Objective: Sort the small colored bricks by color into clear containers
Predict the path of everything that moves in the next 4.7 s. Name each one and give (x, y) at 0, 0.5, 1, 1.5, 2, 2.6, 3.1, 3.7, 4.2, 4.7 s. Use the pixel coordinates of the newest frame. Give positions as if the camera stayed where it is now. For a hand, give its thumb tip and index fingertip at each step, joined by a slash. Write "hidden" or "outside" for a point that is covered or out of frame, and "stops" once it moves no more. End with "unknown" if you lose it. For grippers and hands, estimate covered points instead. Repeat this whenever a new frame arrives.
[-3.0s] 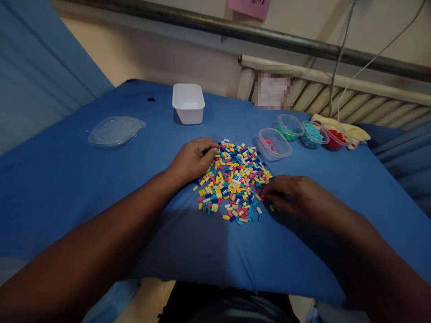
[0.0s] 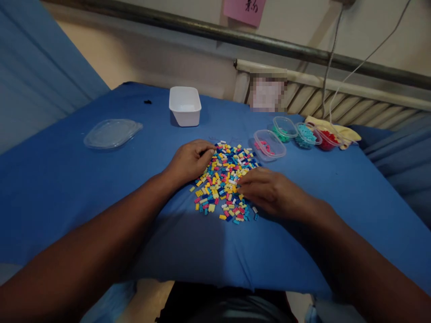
small pink brick: hidden hidden hidden hidden hidden hidden hidden (251, 187) (272, 143) hidden
right hand: (249, 193)/(243, 197) (261, 191)/(251, 194) (264, 193)/(259, 196) (260, 196)/(258, 198) (252, 188)/(252, 191) (252, 192)/(251, 197) (253, 194)/(254, 197) (256, 192)/(254, 195) (277, 146)/(274, 144) (249, 180)/(244, 182)

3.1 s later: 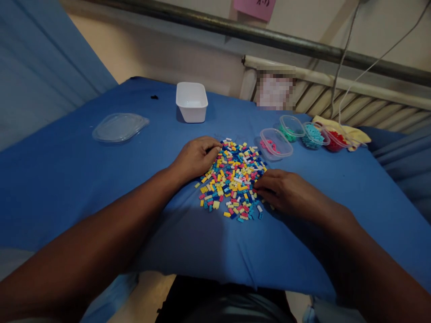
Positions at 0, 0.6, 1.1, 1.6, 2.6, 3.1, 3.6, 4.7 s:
small pink brick: hidden (255, 185) (278, 140) hidden hidden hidden hidden hidden
small pink brick: hidden hidden hidden hidden hidden (250, 177) (273, 149) hidden
right hand: (257, 192)/(258, 195) (260, 190)/(258, 193) (283, 144)/(280, 142) (253, 177)/(248, 180) (259, 178)/(254, 181) (254, 178)/(249, 181) (276, 152)/(271, 151) (266, 176)/(260, 178)

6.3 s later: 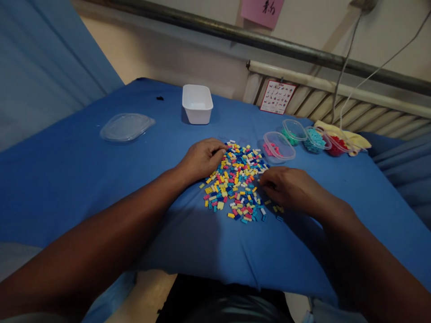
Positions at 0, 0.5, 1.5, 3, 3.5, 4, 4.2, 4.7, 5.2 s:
right hand: (266, 185)/(263, 189) (252, 185)/(247, 189) (258, 187)/(253, 191) (268, 183)/(260, 184) (262, 197)/(257, 200) (255, 203)/(250, 204) (243, 207)/(237, 208) (250, 202)/(249, 204) (249, 200)/(245, 203)

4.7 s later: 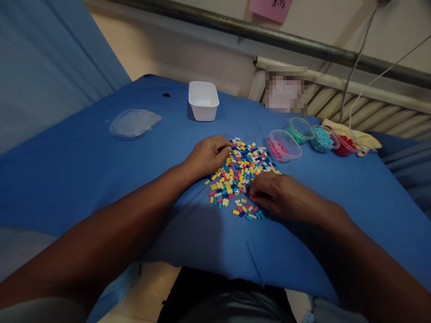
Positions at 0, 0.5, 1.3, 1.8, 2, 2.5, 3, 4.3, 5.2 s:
pile of small colored bricks: (242, 177) (242, 177) (242, 177) (242, 177) (242, 177) (242, 177) (242, 177) (242, 177) (254, 180)
small pink brick: hidden hidden hidden (250, 208) (250, 208) (258, 195) (294, 141) hidden hidden
small pink brick: hidden hidden hidden (242, 214) (242, 214) (242, 214) (242, 214) (242, 212) (285, 147)
left hand: (229, 149)/(235, 150) (229, 150)/(235, 150) (229, 149)/(235, 150) (229, 150)/(235, 150) (229, 150)/(235, 150) (229, 149)/(235, 151) (229, 149)/(234, 150) (230, 150)/(236, 151) (244, 167)/(250, 157)
right hand: (254, 199)/(254, 201) (254, 196)/(250, 200) (263, 189)/(251, 187) (259, 190)/(252, 192) (255, 208)/(252, 212) (262, 192)/(262, 196) (295, 146)/(290, 144) (249, 209)/(248, 213) (288, 151)/(283, 148)

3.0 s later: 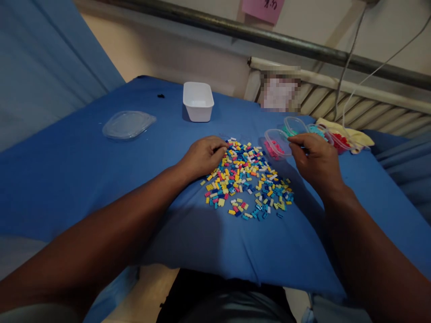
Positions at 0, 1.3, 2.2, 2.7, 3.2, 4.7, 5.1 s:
pile of small colored bricks: (245, 179) (245, 179) (249, 181) (240, 179) (238, 179) (234, 179) (234, 179)
small pink brick: (238, 214) (238, 212) (279, 147) hidden hidden hidden hidden
left hand: (225, 150)/(230, 151) (225, 150)/(231, 152) (239, 167)/(245, 157) (230, 160)/(233, 146) (234, 161)/(234, 147) (222, 136)/(218, 149) (223, 137)/(222, 147)
right hand: (290, 146)/(284, 143) (245, 209)/(244, 213) (282, 151)/(277, 147) (237, 190)/(226, 172) (252, 190)/(241, 185) (236, 182)/(233, 185) (240, 182)/(238, 187)

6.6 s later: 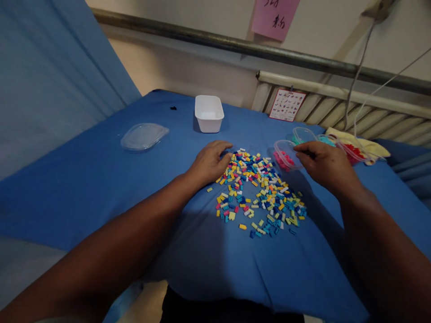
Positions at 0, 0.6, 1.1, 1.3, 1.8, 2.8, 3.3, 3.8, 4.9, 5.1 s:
pile of small colored bricks: (257, 192) (249, 190) (254, 194) stops
small pink brick: hidden hidden hidden hidden hidden (248, 189) (272, 161) (298, 146) hidden hidden
right hand: (299, 154)/(293, 151) (252, 212)/(244, 187) (269, 174)/(263, 175) (270, 176)/(266, 179) (263, 177)/(259, 178) (254, 188)/(249, 190) (276, 164)/(271, 164) (301, 151)/(293, 149) (250, 211)/(245, 215) (244, 214)/(243, 214)

